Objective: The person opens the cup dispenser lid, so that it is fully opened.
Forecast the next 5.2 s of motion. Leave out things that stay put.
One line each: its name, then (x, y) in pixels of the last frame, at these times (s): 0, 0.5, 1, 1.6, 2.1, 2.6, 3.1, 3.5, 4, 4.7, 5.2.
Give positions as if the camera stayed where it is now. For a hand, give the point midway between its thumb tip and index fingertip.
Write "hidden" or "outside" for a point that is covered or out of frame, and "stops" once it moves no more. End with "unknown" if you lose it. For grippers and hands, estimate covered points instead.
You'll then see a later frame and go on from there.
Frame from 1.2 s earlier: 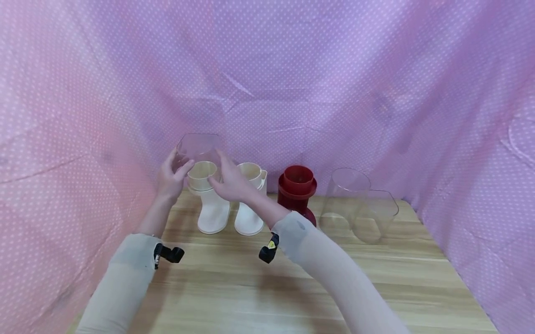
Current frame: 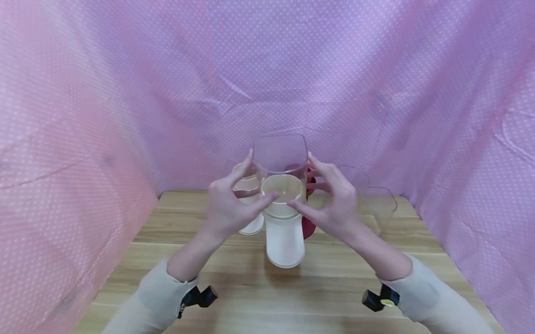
cream cup dispenser base: (283, 223) (300, 241) (300, 253) stops
clear plastic dispenser lid: (281, 173) (304, 195) (307, 209) (306, 212) (304, 213) stops
left hand: (263, 172) (288, 198) (292, 212) (274, 206) (279, 221) (281, 222) (281, 227) (280, 221) (283, 223) stops
right hand: (297, 179) (324, 204) (326, 218) (336, 212) (325, 215) (325, 220) (322, 217) (326, 219) (322, 217) (323, 216) (328, 219)

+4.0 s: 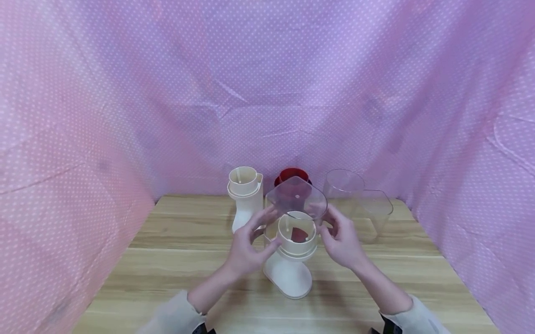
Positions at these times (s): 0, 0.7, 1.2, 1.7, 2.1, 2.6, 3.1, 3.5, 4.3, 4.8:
clear plastic dispenser lid: (295, 213) (295, 213) (294, 213) (294, 212) (292, 212) (293, 211) (294, 210) (295, 208) (297, 207) (321, 183)
left hand: (276, 224) (279, 225) (279, 226) (281, 230) (281, 228) (285, 235) (286, 236) (285, 237) (285, 239) (279, 229)
right hand: (314, 218) (315, 217) (320, 220) (316, 220) (314, 180) (275, 199) (275, 201) (276, 199) (280, 198) (324, 154)

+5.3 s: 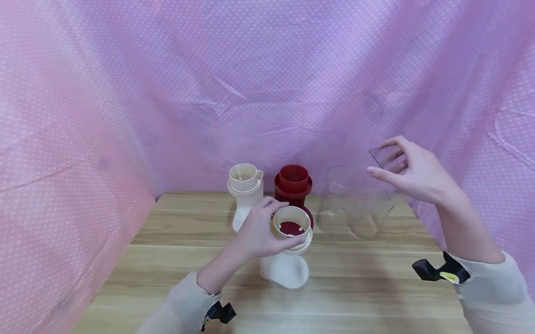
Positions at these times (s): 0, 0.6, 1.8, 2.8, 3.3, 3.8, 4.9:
cream cup dispenser base: (286, 250) (275, 253) (275, 258) (272, 256) (272, 255) (270, 255) (212, 231)
clear plastic dispenser lid: (372, 184) (391, 185) (429, 179) (421, 194) (408, 208) (404, 214) (404, 215)
left hand: (294, 223) (286, 224) (281, 228) (279, 227) (279, 227) (277, 226) (211, 198)
right hand: (374, 158) (406, 157) (442, 146) (422, 171) (412, 184) (409, 191) (410, 192)

